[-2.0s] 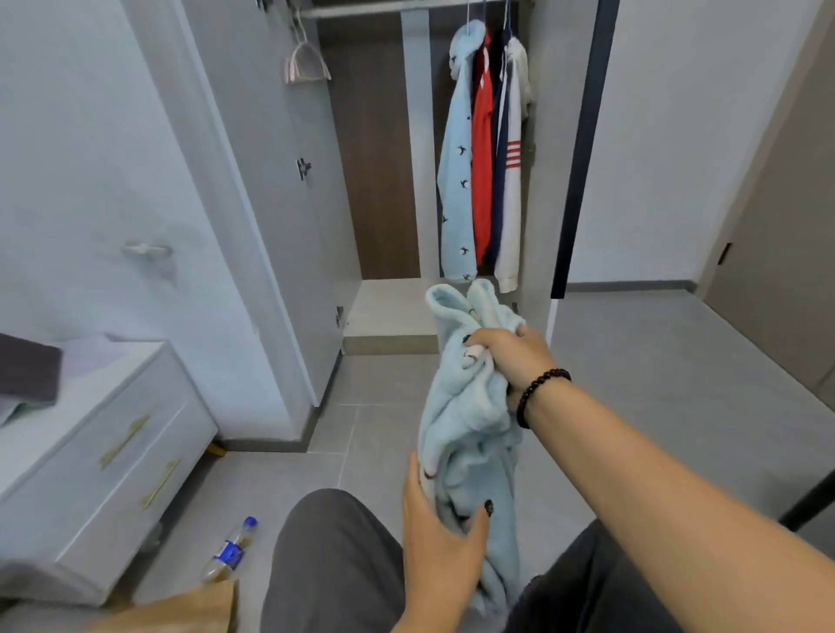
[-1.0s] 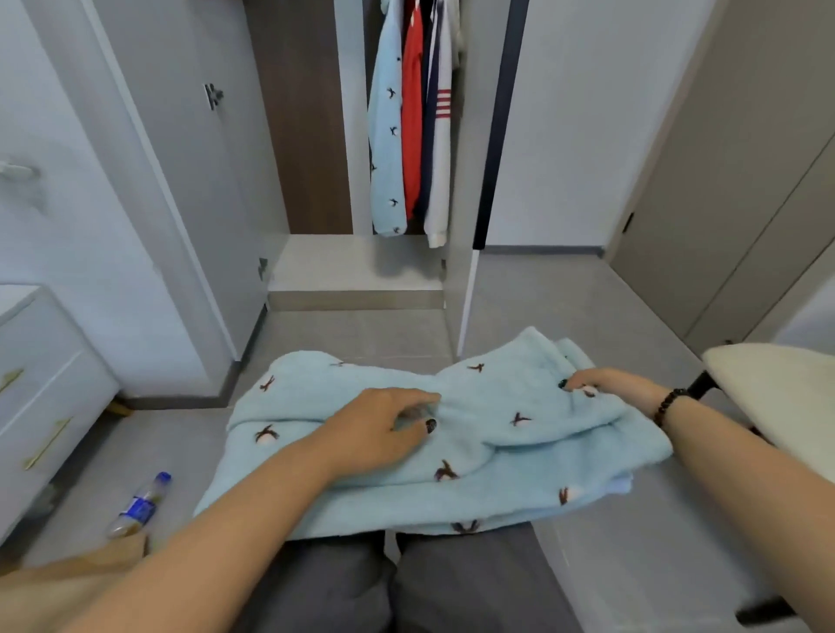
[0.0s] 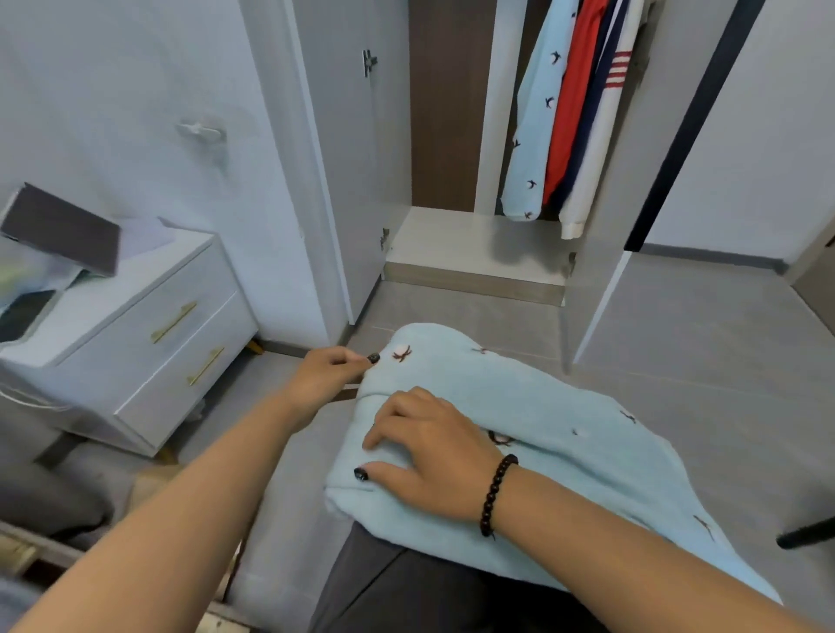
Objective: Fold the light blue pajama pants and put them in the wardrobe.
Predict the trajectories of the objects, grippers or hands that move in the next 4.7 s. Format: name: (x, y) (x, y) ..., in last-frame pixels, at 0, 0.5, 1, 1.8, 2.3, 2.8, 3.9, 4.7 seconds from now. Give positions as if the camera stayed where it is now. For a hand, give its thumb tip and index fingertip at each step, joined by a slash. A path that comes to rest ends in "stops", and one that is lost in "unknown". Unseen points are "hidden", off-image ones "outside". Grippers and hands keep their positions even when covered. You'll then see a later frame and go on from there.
light blue pajama pants: (522, 450) (510, 459) (523, 495) (478, 485) (522, 469) (539, 490) (514, 475) (520, 463)
left hand: (373, 363)/(372, 371) (375, 354)/(379, 357) (377, 375)/(383, 380) (352, 443)/(359, 461) (504, 522)/(514, 456) (520, 515)/(556, 521) (686, 558)/(683, 487) (618, 448)/(603, 400)
right hand: (359, 460)/(362, 437) (356, 484)/(362, 494) (389, 488)/(386, 496) (424, 340)/(436, 350) (549, 488)/(536, 433) (731, 555)/(706, 545) (687, 525)/(656, 537) (720, 441)/(704, 451)

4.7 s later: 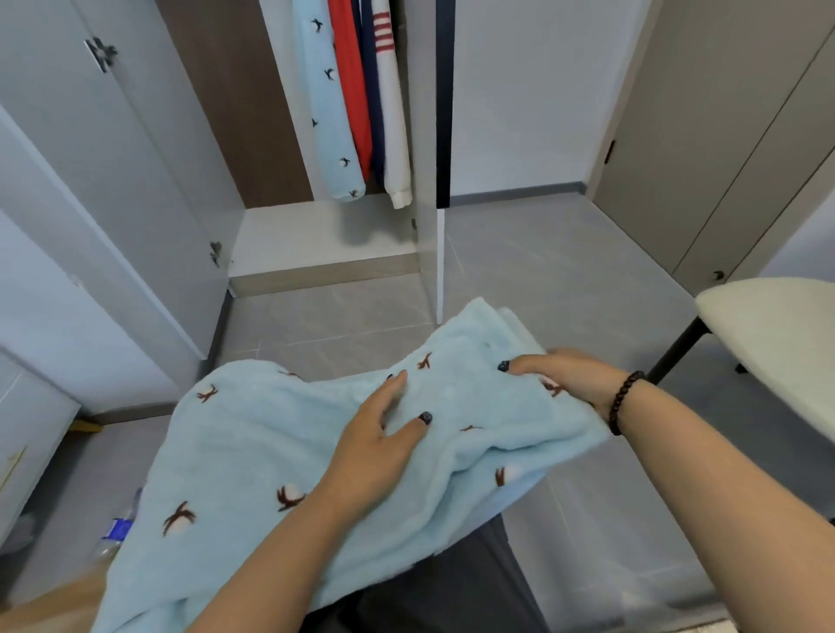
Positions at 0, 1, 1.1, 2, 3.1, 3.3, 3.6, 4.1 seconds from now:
light blue pajama pants: (339, 463) (159, 520) (163, 524) (182, 502) (259, 399) (275, 313) (273, 201) outside
left hand: (425, 411)/(408, 368) (8, 403)/(118, 425) (33, 412)/(127, 433) (112, 440)/(146, 447) (174, 409)/(153, 403) (156, 344)/(210, 320) (235, 182)/(252, 203) outside
right hand: (500, 373)/(502, 382) (56, 474)/(81, 412) (104, 498)/(77, 473) (144, 449)/(129, 403) (288, 341)/(290, 336) (291, 269)/(306, 262) (295, 177)/(310, 172) outside

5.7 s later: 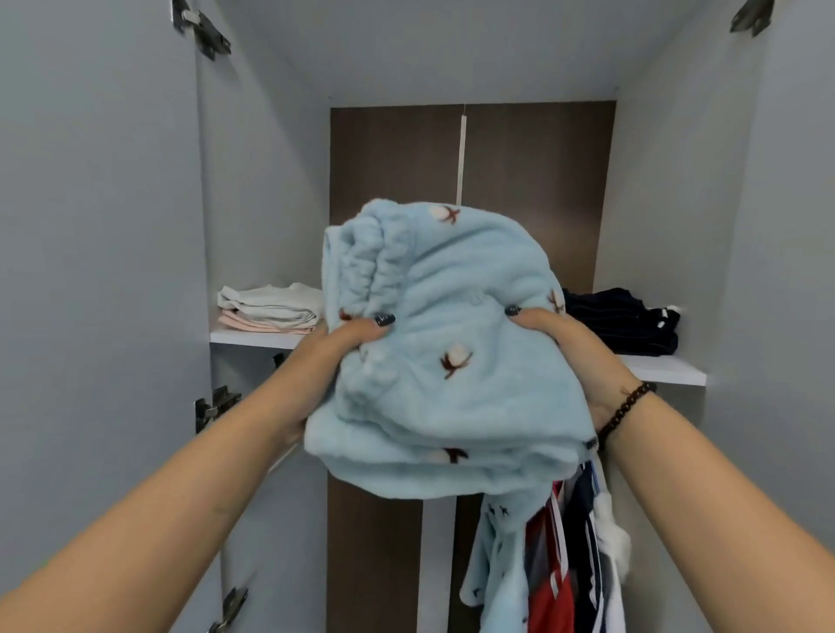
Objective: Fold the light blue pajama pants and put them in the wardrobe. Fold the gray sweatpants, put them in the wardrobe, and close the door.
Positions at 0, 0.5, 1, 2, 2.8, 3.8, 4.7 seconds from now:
light blue pajama pants: (450, 352) (437, 282) (437, 301) (434, 291) (452, 305) hidden hidden
left hand: (355, 337)/(361, 326) (419, 249)/(431, 254) (425, 275)/(417, 288) (414, 297)/(406, 291) (305, 490)/(297, 432) unknown
right hand: (501, 317)/(486, 306) (473, 255)/(468, 260) (485, 295)/(490, 301) (462, 308)/(476, 284) (401, 478)/(396, 451) unknown

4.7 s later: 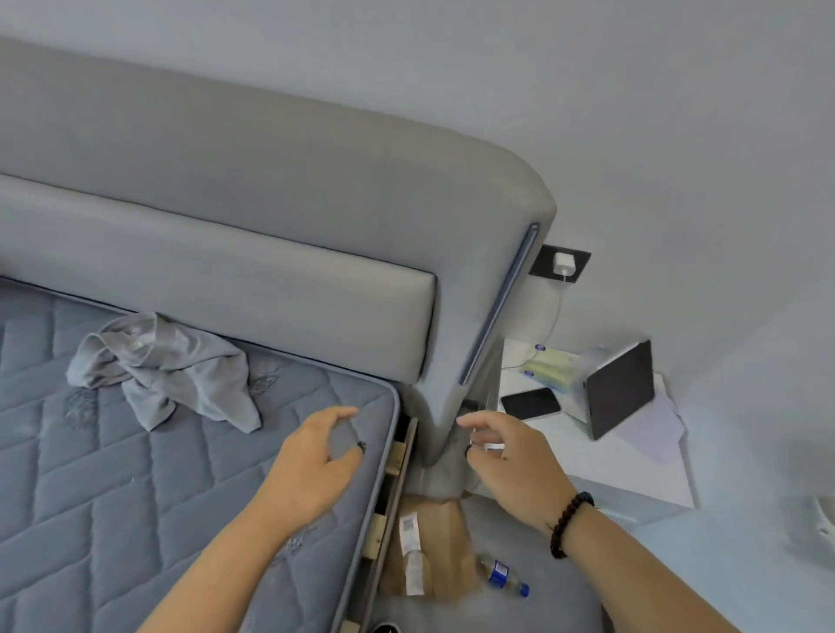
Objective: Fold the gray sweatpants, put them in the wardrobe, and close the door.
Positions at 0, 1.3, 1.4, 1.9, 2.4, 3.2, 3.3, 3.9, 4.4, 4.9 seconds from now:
gray sweatpants: (167, 368) (195, 395) (203, 420) outside outside outside outside outside hidden hidden
left hand: (358, 445)/(358, 407) (268, 418)/(259, 434) (281, 437)/(267, 457) outside outside/(222, 603) outside outside outside outside outside
right hand: (469, 447)/(452, 422) (329, 456)/(323, 443) (329, 470)/(326, 448) (333, 592)/(314, 587) outside outside outside outside outside unknown

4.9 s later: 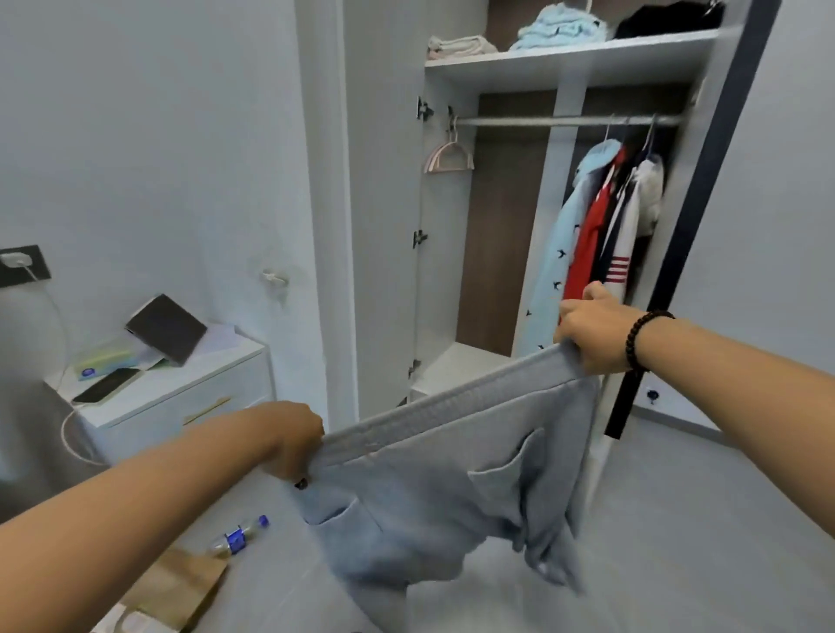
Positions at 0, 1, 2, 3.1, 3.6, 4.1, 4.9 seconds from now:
gray sweatpants: (450, 483) (542, 553) outside (491, 601) (491, 538) (516, 515) (471, 616)
left hand: (310, 474)/(302, 445) (387, 456)/(409, 439) outside (421, 529)/(432, 470) (397, 411)/(393, 406) (402, 414)/(398, 416) (490, 507)/(492, 507)
right hand: (581, 347)/(580, 357) (704, 412)/(743, 431) outside (689, 497)/(771, 522) (687, 452)/(746, 466) (651, 411)/(674, 430) (510, 498)/(511, 508)

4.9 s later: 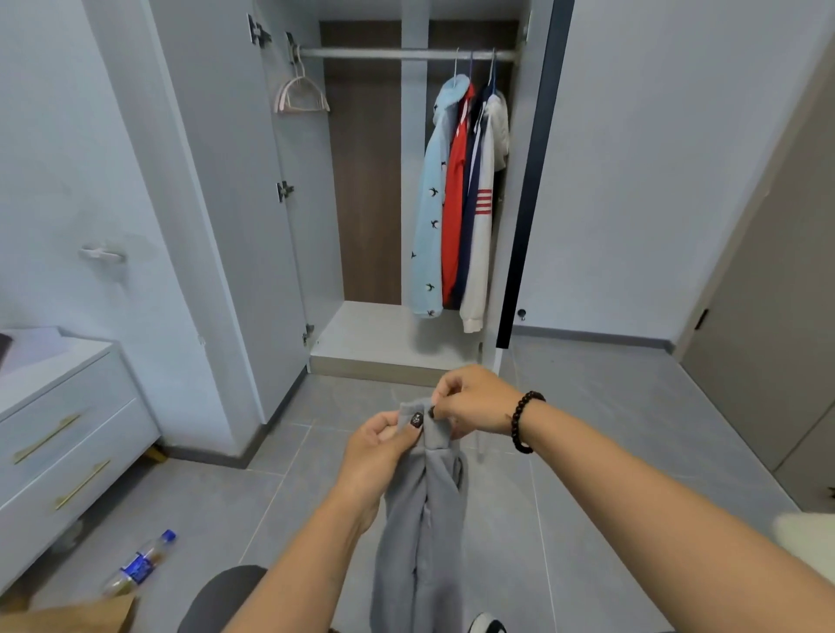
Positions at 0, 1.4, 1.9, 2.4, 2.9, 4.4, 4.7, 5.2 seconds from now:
gray sweatpants: (421, 522) (423, 475) (422, 445) (425, 406) outside (395, 588) (394, 591) (401, 599)
left hand: (419, 425)/(419, 425) (388, 388)/(393, 347) (367, 360)/(371, 354) (372, 352)/(377, 349) outside (339, 547)/(329, 570) (342, 546)/(355, 551) (324, 561)/(322, 562)
right hand: (436, 411)/(439, 417) (492, 404)/(502, 404) (468, 335)/(451, 330) (496, 323)/(490, 300) outside (431, 531)/(452, 540) (443, 524)/(457, 533) (446, 528)/(463, 535)

